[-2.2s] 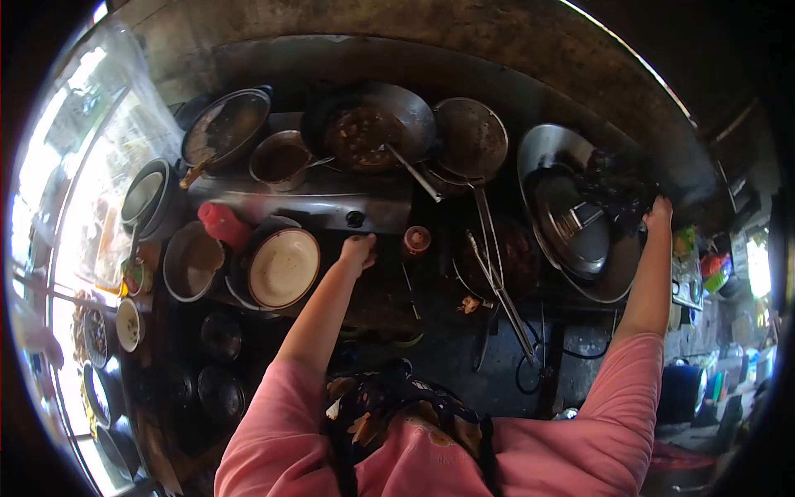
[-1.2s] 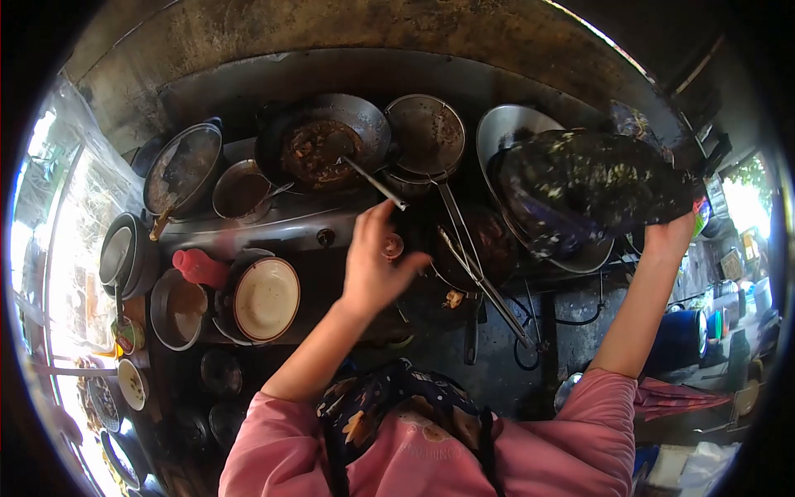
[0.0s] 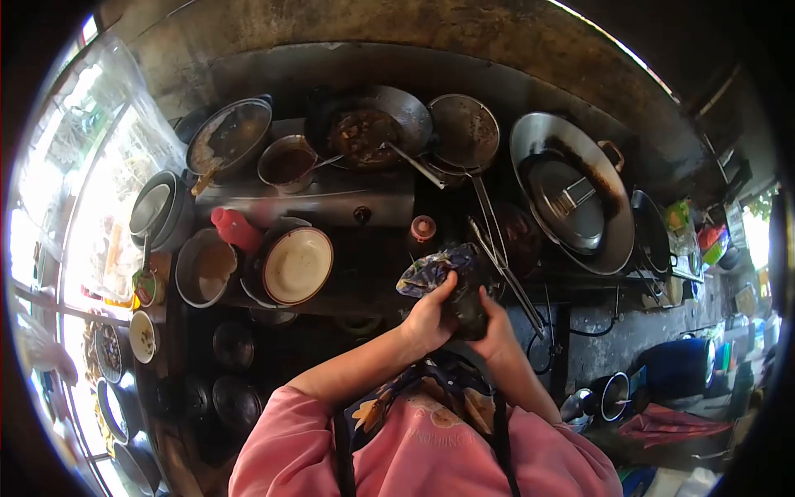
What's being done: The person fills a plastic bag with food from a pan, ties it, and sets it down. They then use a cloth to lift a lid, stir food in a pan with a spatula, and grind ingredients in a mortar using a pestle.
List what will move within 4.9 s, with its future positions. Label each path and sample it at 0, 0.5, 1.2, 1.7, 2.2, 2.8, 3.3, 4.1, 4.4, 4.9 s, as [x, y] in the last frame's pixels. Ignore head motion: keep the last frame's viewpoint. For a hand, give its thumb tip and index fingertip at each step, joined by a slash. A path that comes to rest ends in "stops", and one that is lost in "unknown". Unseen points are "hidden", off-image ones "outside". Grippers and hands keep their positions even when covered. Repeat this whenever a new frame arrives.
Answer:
dark patterned cloth: [450, 283] [454, 290] [454, 252] [452, 168] [438, 160] [441, 170] [466, 156] [444, 309] [390, 379] [371, 387]
dark wok with stew and spatula: [370, 128] [370, 128] [370, 128] [370, 128] [365, 129] [367, 130] [399, 119] [291, 310] [274, 401] [292, 392]
left hand: [447, 274]/[469, 276] [429, 318]/[438, 264] [497, 296]/[495, 239] [349, 315]/[339, 282] [303, 325]/[297, 310] [292, 340]/[287, 328] [344, 430]/[336, 425] [356, 475]/[350, 471] outside [382, 488]/[376, 486]
right hand: [480, 289]/[461, 286] [460, 309]/[457, 272] [503, 240]/[489, 236] [462, 134]/[460, 143] [435, 129]/[441, 141] [425, 142]/[423, 148] [467, 137]/[457, 143] [430, 350]/[414, 351] [362, 418]/[355, 422] [346, 398]/[344, 396]

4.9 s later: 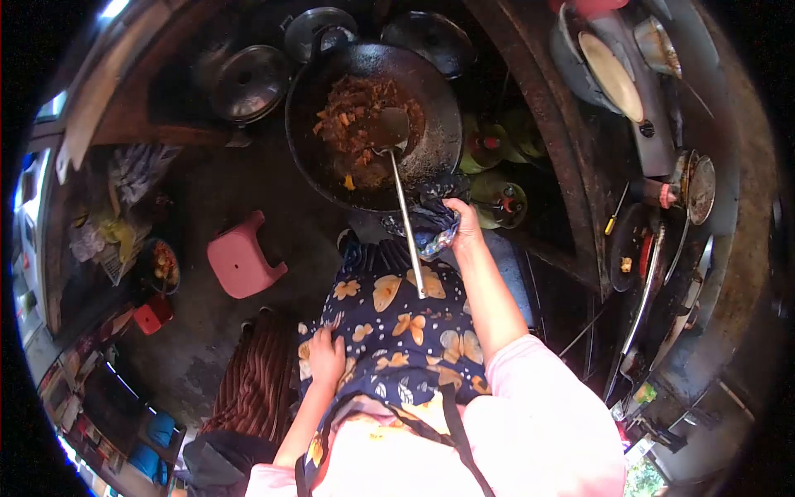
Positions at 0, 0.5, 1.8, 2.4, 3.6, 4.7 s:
dark patterned cloth: [431, 216] [485, 205] [483, 277] [698, 298] stops
dark wok with stew and spatula: [373, 127] [489, 121] hidden hidden hidden hidden
black frying pan with meat: hidden hidden [641, 258] [641, 258] [653, 263] [702, 158]
long metal tongs: [646, 298] [646, 298] [646, 298] [646, 298] [645, 279] [634, 258]
left hand: [339, 340]/[331, 330] [353, 310]/[343, 295] [520, 284]/[532, 272] unknown
right hand: [445, 202]/[442, 198] [507, 194]/[500, 188] [542, 284]/[540, 272] [709, 316]/[725, 324] [629, 313]/[634, 313] [623, 289]/[632, 292]

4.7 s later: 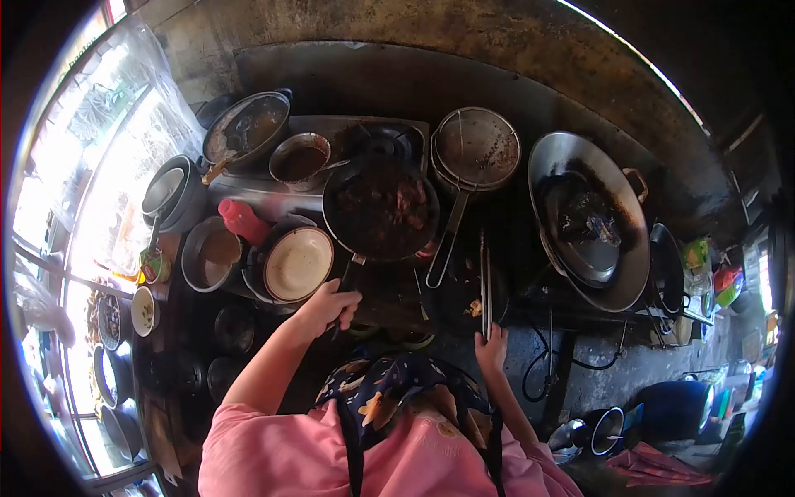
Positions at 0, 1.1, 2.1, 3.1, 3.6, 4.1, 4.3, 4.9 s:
black frying pan with meat: [380, 207] [384, 142] [384, 142] hidden hidden hidden hidden hidden
long metal tongs: [486, 286] [481, 258] [483, 302] [483, 302] [483, 302] hidden hidden hidden
left hand: [360, 300]/[350, 302] [362, 210]/[362, 218] [440, 435]/[483, 436] unknown
right hand: [480, 334]/[495, 323] [463, 288]/[466, 280] [421, 377]/[424, 374] outside outside outside outside outside

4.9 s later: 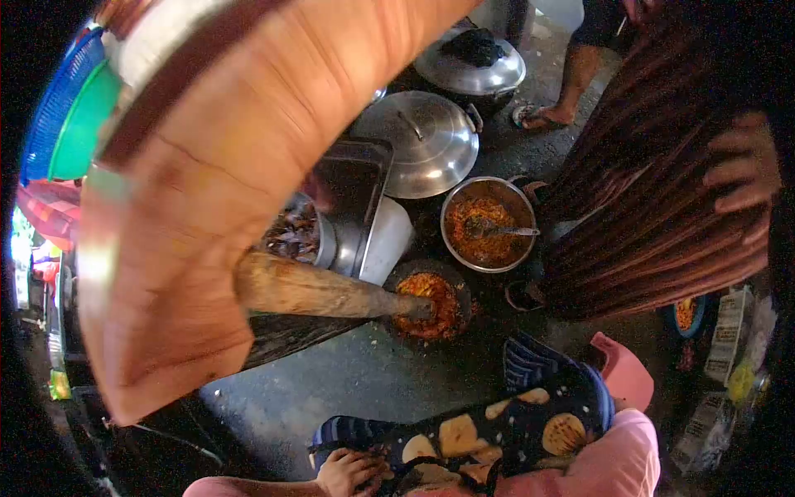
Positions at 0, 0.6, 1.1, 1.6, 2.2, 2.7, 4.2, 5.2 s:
long wooden pestle: [329, 292] [329, 292] [329, 292] [359, 288] [479, 321] [487, 356] [486, 330] [468, 319]
pink plastic stool: [624, 372] hidden hidden hidden hidden [454, 426] stops
left hand: [375, 487]/[386, 470] [385, 469]/[393, 446] outside unknown
right hand: [616, 256]/[619, 253] [577, 283]/[583, 277] [539, 281]/[540, 266] [357, 326]/[363, 289] [426, 338]/[433, 332] [414, 360]/[420, 350] [432, 324]/[441, 314] [425, 327]/[431, 313]

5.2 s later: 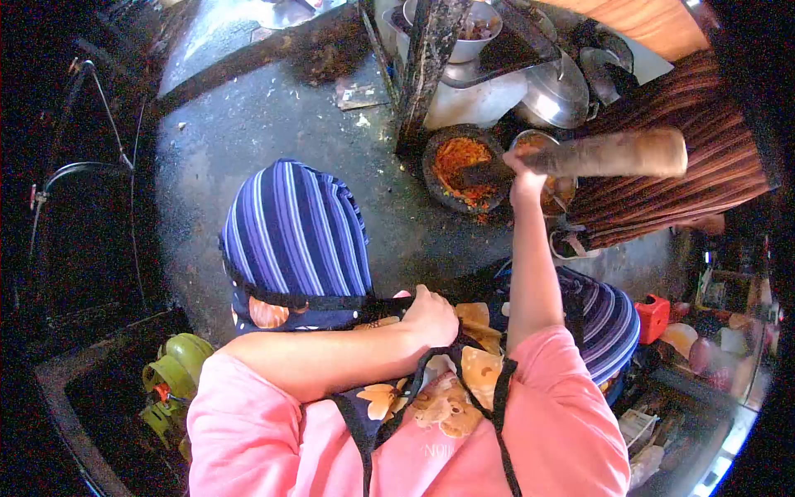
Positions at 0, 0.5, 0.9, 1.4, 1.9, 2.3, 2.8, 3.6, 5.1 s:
long wooden pestle: [571, 158] [570, 149] [568, 142] [582, 166] [599, 161] [570, 160] [593, 144] [565, 180] [587, 163]
left hand: [441, 327]/[436, 315] [436, 332]/[432, 319] [442, 326]/[435, 314] [516, 370]/[527, 345] [482, 420]/[491, 378] [477, 401]/[480, 363] [445, 465]/[441, 434] [437, 345]/[438, 338] [428, 348]/[430, 340]
right hand: [514, 150]/[529, 143] [503, 153]/[520, 144] [503, 147]/[520, 140] [516, 152]/[531, 145] [519, 140]/[535, 139] [503, 145]/[514, 143] [509, 144]/[527, 137] [498, 151]/[514, 148] [530, 147]/[546, 147]

